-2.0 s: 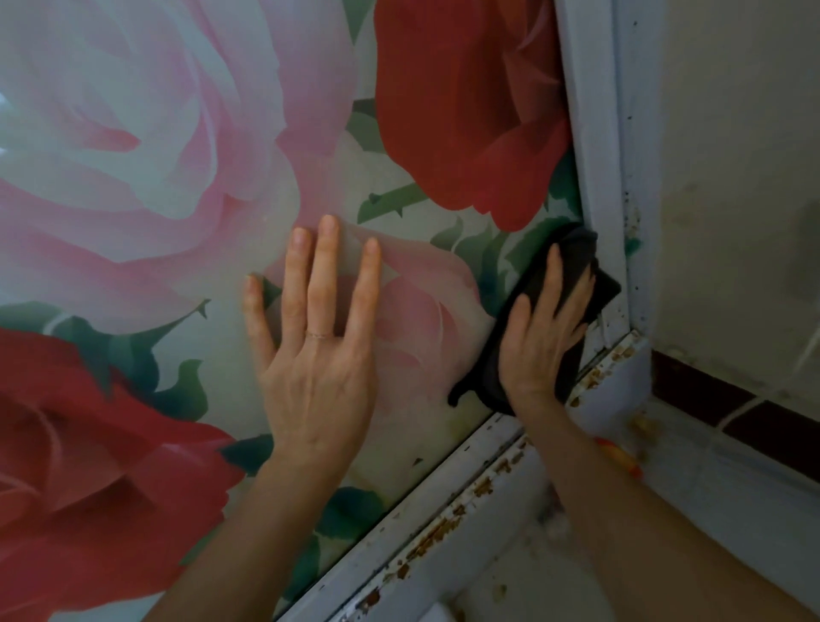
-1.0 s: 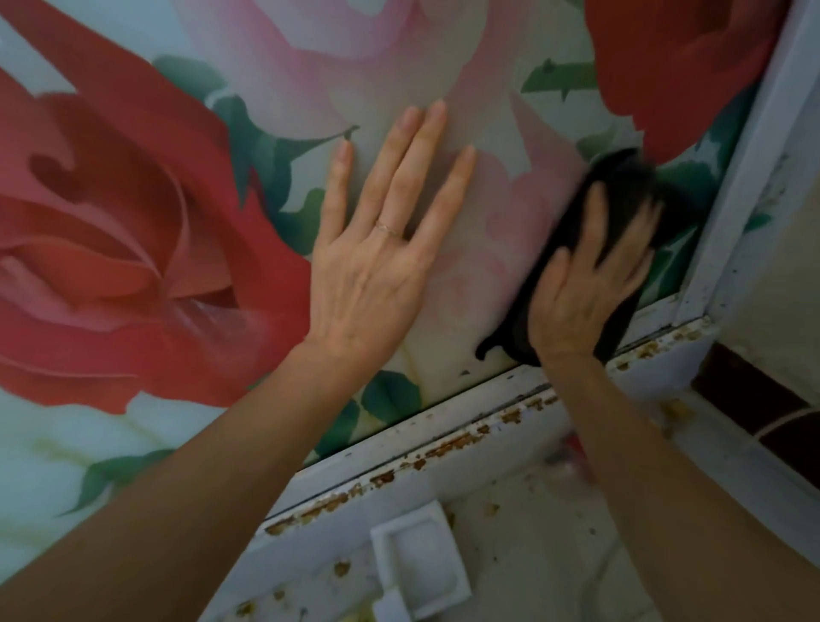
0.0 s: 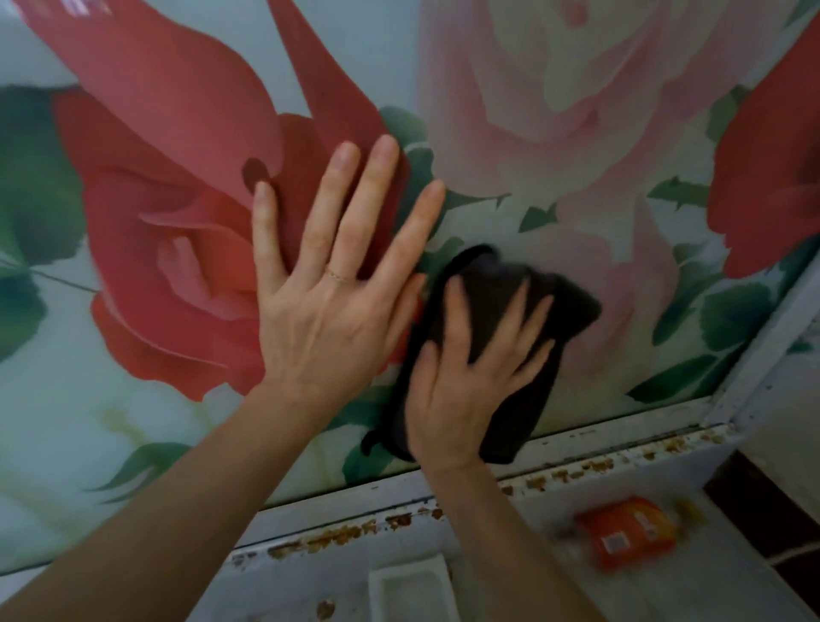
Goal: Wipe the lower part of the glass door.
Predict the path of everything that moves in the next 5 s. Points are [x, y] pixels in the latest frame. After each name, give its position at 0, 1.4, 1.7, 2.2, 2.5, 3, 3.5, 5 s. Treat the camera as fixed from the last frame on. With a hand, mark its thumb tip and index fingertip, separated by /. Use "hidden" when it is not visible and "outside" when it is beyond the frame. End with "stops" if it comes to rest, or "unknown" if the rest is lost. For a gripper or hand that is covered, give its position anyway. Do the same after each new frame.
dark gray cleaning cloth: [480, 353] [410, 402] [415, 408] [391, 421] [312, 434] [279, 438] [221, 442] [164, 434]
left hand: [406, 251]/[414, 178] [374, 243]/[401, 196] [307, 255]/[309, 193] [249, 266]/[253, 203] [215, 290]/[197, 225] [151, 294]/[119, 224] [119, 288]/[88, 228] [11, 330]/outside
right hand: [434, 325]/[456, 273] [365, 370]/[379, 332] [365, 389]/[367, 348] [333, 407]/[338, 368] [243, 421]/[238, 380] [213, 426]/[204, 386] [171, 419]/[171, 381] [110, 409]/[100, 359]

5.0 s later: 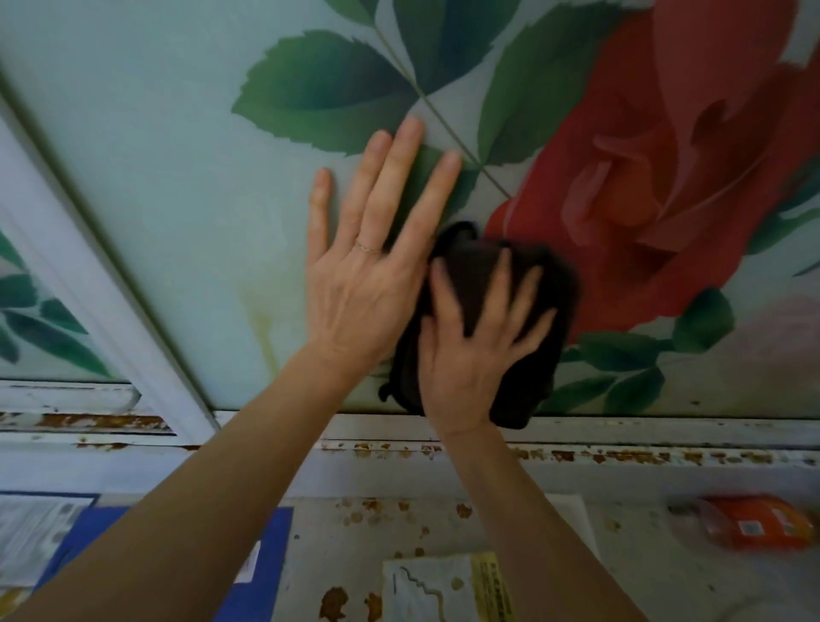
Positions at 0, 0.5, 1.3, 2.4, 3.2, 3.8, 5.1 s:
dark gray cleaning cloth: [482, 328] [481, 339] [439, 337] [444, 360] [387, 344] [362, 335] [394, 395]
left hand: [413, 215]/[421, 151] [387, 198]/[384, 123] [359, 185]/[363, 110] [355, 184]/[364, 111] [234, 222]/[247, 152] [176, 231]/[184, 157] [208, 297]/[217, 243]
right hand: [432, 298]/[445, 254] [425, 309]/[440, 268] [385, 314]/[385, 277] [394, 338]/[386, 303] [335, 323]/[325, 282] [308, 313]/[303, 273] [348, 385]/[318, 365]

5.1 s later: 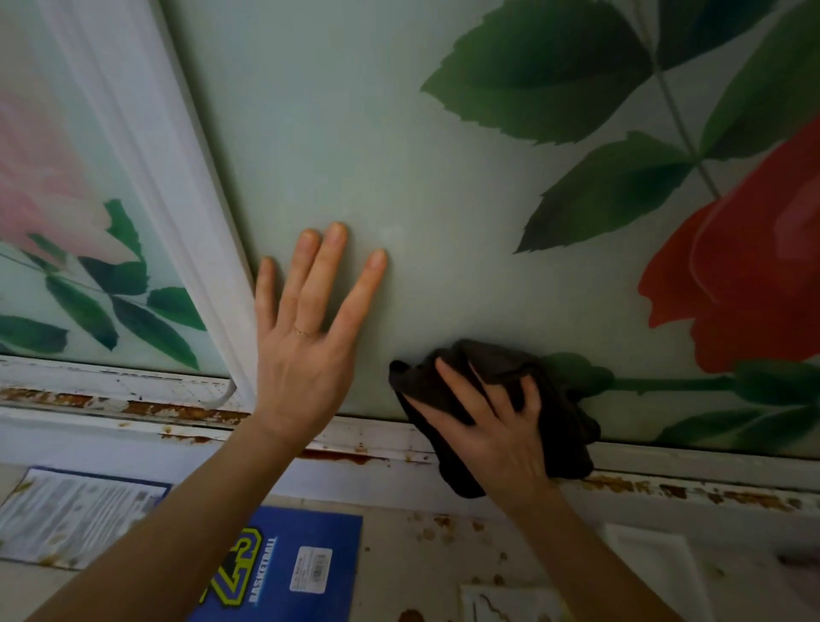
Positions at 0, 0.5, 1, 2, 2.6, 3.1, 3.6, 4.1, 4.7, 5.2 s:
dark gray cleaning cloth: [497, 413] [516, 413] [562, 401] [638, 409] [810, 402] outside outside outside outside outside
left hand: [320, 296]/[357, 240] [336, 301]/[371, 245] [414, 314]/[461, 276] [552, 303]/[614, 267] [600, 297]/[655, 247] [690, 283]/[738, 209] [797, 268]/outside outside outside outside
right hand: [442, 397]/[418, 375] [460, 394]/[443, 368] [497, 378]/[503, 345] [572, 379]/[590, 343] [783, 362]/outside outside outside outside outside outside

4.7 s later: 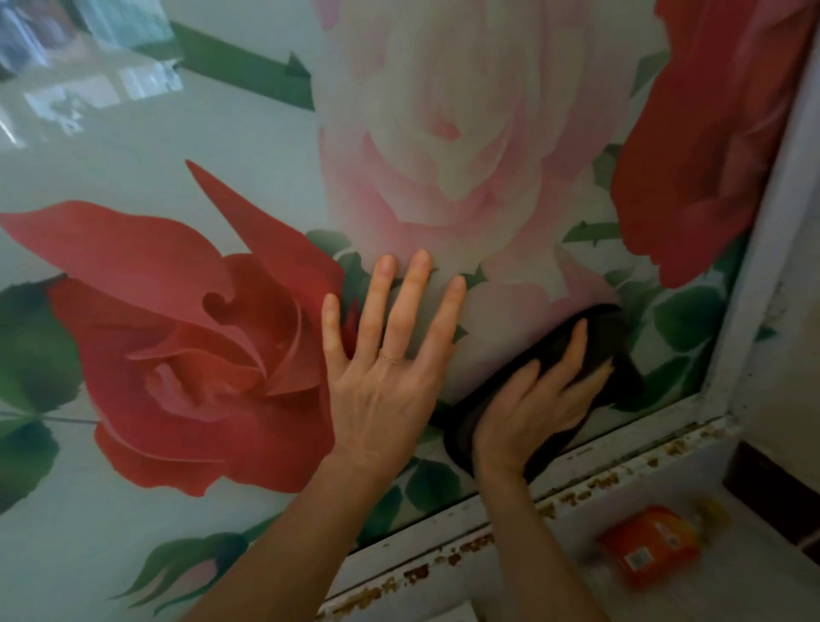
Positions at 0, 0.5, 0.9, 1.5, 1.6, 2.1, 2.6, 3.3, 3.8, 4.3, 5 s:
dark gray cleaning cloth: [543, 391] [541, 407] [532, 349] [463, 226] [437, 212] [222, 195] outside outside outside outside hidden
left hand: [431, 320]/[441, 279] [433, 323]/[443, 280] [394, 243]/[390, 182] [197, 137]/outside [161, 132]/outside outside outside outside unknown
right hand: [542, 359]/[576, 330] [541, 372]/[575, 343] [513, 317]/[556, 270] [416, 193]/[439, 95] [387, 171]/[415, 68] [144, 134]/outside outside outside unknown

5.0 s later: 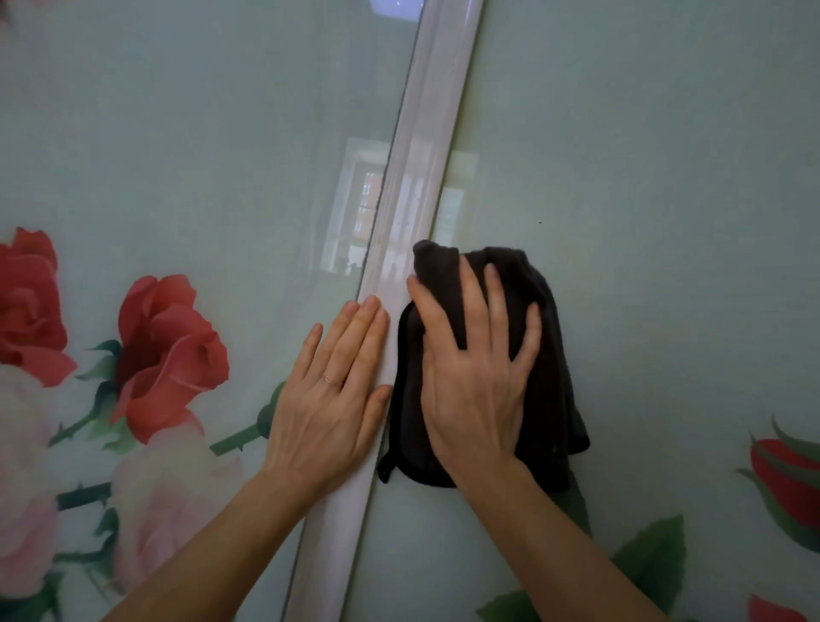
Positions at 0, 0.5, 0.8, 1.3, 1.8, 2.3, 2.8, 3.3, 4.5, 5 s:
dark gray cleaning cloth: [482, 368] [449, 275] [433, 418] [414, 534] [438, 339] [473, 197] [563, 33] outside outside outside
left hand: [382, 372]/[372, 307] [341, 386]/[330, 327] [321, 390]/[316, 337] [303, 420]/[311, 357] [352, 310]/[347, 248] [385, 156]/[384, 93] outside outside outside outside
right hand: [437, 325]/[428, 274] [395, 252]/[378, 198] [369, 384]/[349, 335] [335, 505]/[312, 460] [372, 296]/[371, 255] [413, 150]/[410, 110] [507, 4]/outside outside outside outside

